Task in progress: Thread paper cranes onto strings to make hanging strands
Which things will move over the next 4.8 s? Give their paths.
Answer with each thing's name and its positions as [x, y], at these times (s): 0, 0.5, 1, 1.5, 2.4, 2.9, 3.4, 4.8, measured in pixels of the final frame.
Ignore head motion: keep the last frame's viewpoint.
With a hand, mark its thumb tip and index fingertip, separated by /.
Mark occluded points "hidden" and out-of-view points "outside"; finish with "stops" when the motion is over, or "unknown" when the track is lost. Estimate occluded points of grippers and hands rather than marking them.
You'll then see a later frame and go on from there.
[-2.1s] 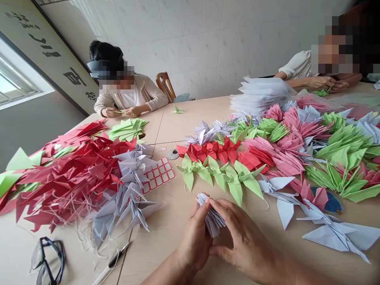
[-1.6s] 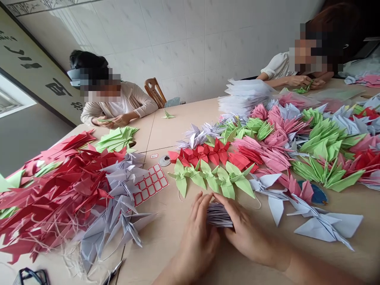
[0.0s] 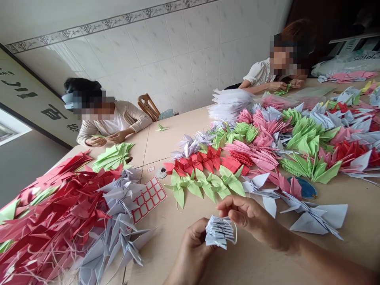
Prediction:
pale blue paper crane bundle: [218, 231] [221, 239] [221, 238] [219, 233] [214, 222] [210, 221] [208, 222] [214, 225]
left hand: [231, 239]/[224, 241] [233, 242]/[232, 245] [228, 239]/[230, 240] [230, 243]/[226, 244] [222, 231]/[220, 235] [222, 230]/[215, 219] [223, 246]/[215, 211] [223, 239]/[220, 214]
right hand: [228, 213]/[217, 212] [221, 210]/[219, 220] [223, 230]/[217, 224] [224, 233]/[215, 224] [222, 220]/[211, 210] [222, 226]/[218, 224] [223, 226]/[218, 222] [226, 225]/[217, 220]

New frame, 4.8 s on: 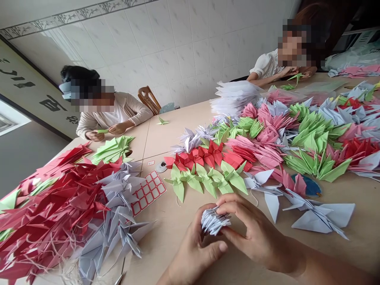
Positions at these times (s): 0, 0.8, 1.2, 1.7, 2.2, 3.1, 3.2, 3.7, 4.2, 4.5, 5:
pale blue paper crane bundle: [214, 221] [215, 241] [209, 236] [208, 232] [209, 230] [214, 214] [215, 215] [213, 220] [217, 219] [221, 231] [218, 234]
left hand: [223, 236]/[221, 210] [223, 229]/[224, 245] [220, 226]/[222, 240] [220, 226]/[224, 232] [219, 222]/[224, 221] [208, 221]/[215, 215] [205, 223]/[215, 216] [204, 228]/[215, 220] [213, 218]/[219, 222] [219, 224]/[224, 230] [217, 223]/[221, 221]
right hand: [227, 222]/[218, 216] [220, 217]/[215, 222] [221, 229]/[211, 221] [219, 230]/[208, 219] [221, 250]/[206, 213] [218, 221]/[210, 195] [218, 222]/[207, 198] [215, 223]/[199, 208] [216, 232]/[213, 209] [225, 225]/[222, 231] [225, 210]/[220, 211]

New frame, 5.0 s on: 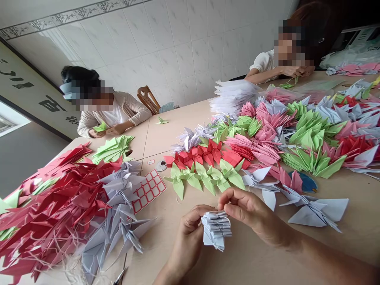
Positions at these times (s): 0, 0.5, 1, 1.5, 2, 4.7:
pale blue paper crane bundle: [216, 229] [214, 228] [215, 227] [214, 212] [213, 215] hidden
left hand: [216, 218]/[220, 217] [219, 222]/[222, 221] [220, 221]/[222, 225] [206, 215]/[212, 211] [205, 217]/[212, 217] unknown
right hand: [223, 205]/[219, 207] [225, 219]/[217, 212] [223, 223]/[214, 213] [228, 215]/[208, 203] [220, 220]/[212, 211] unknown

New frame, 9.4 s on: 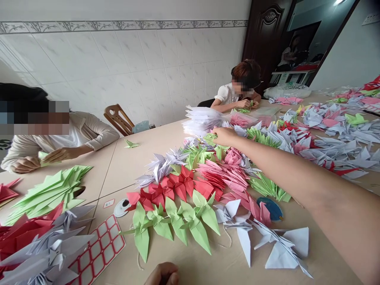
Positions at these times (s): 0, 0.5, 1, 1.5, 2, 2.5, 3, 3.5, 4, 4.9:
green paper crane strand: [211, 139] [217, 110] [221, 157] outside outside outside outside outside outside outside
right hand: [212, 138]/[212, 133] [217, 113]/[220, 111] [227, 165]/[217, 156] outside outside [217, 196]/[218, 196] [221, 195]/[219, 199] [259, 282]/outside outside outside

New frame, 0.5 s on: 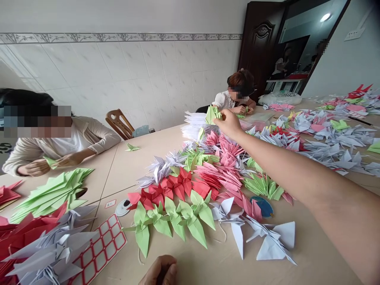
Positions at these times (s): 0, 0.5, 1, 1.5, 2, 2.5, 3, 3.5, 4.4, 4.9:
green paper crane strand: [213, 116] [213, 156] outside outside outside outside outside outside outside outside
right hand: [213, 118]/[215, 117] [217, 162]/[210, 155] outside outside [213, 195]/[214, 195] [216, 191]/[214, 195] [243, 256]/[243, 264] [254, 284]/outside [280, 282]/outside [265, 269]/[263, 278]

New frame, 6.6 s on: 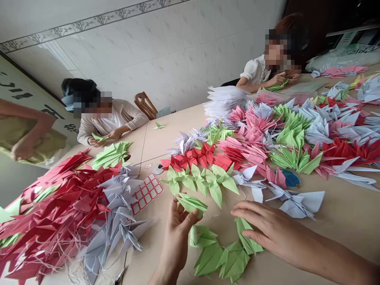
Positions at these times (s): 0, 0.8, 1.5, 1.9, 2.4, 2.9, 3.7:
green paper crane strand: [223, 250] [224, 250] [227, 252] [229, 253] [225, 239] [221, 236] [211, 242]
left hand: [197, 207]/[191, 196] [174, 199]/[162, 188] [173, 223]/[163, 214] [205, 265]/[197, 236] [206, 254]/[212, 247] [202, 248]/[206, 244] [196, 221]/[192, 213]
right hand: [247, 227]/[230, 215] [259, 255]/[235, 227] [269, 261]/[242, 231] [275, 260]/[244, 235] [272, 243]/[250, 237] [266, 252]/[246, 240] [245, 259]/[225, 240]

